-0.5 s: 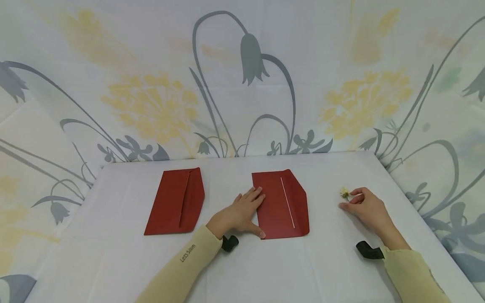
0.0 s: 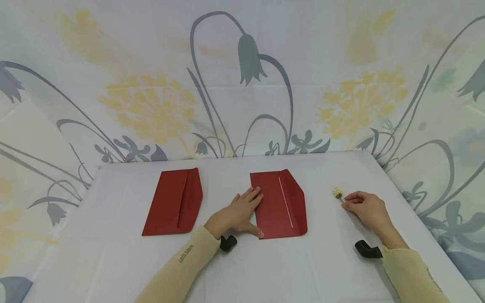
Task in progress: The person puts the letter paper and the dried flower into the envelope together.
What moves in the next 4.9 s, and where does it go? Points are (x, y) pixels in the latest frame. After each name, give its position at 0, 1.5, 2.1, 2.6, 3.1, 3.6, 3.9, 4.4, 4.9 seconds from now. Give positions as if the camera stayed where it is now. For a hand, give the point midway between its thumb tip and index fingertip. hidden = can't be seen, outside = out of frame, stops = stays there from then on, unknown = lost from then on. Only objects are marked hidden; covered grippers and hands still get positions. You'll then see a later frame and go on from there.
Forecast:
small pale yellow dried flower: (339, 194) (291, 176) (297, 177) (298, 181) (291, 183) (288, 188) hidden hidden hidden
right hand: (344, 202) (297, 183) (297, 186) (297, 190) (290, 201) (291, 196) (289, 194) (289, 197) (290, 192)

